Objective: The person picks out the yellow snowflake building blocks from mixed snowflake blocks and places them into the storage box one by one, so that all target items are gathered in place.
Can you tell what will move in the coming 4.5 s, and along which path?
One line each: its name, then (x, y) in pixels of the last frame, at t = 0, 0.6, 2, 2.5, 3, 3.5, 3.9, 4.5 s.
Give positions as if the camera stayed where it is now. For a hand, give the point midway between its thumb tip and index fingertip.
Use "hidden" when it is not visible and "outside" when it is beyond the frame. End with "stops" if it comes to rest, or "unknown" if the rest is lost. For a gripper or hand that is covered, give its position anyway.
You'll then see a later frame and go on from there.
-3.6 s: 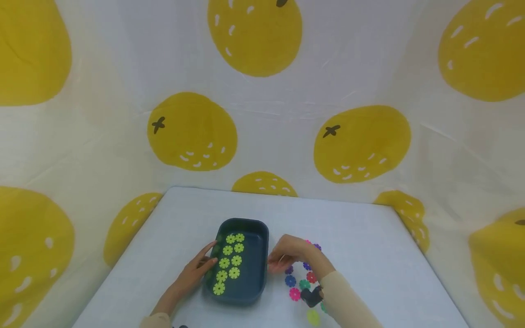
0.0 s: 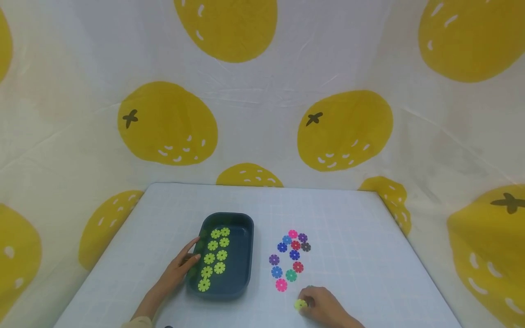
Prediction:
yellow snowflake block: (300, 304) (298, 293) (262, 258) (244, 253) (226, 252) (219, 260) (215, 267) (217, 272)
right hand: (299, 313) (296, 297) (258, 260) (240, 256) (222, 256) (216, 263) (213, 270) (215, 275)

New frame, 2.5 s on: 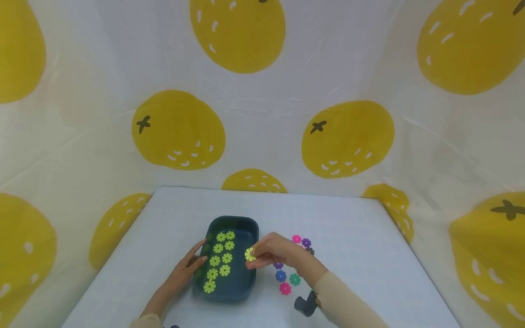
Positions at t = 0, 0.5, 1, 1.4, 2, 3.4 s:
yellow snowflake block: (250, 254) (232, 253) (226, 261) (222, 268) (223, 273) (224, 289)
right hand: (246, 258) (229, 258) (222, 264) (219, 271) (221, 276) unknown

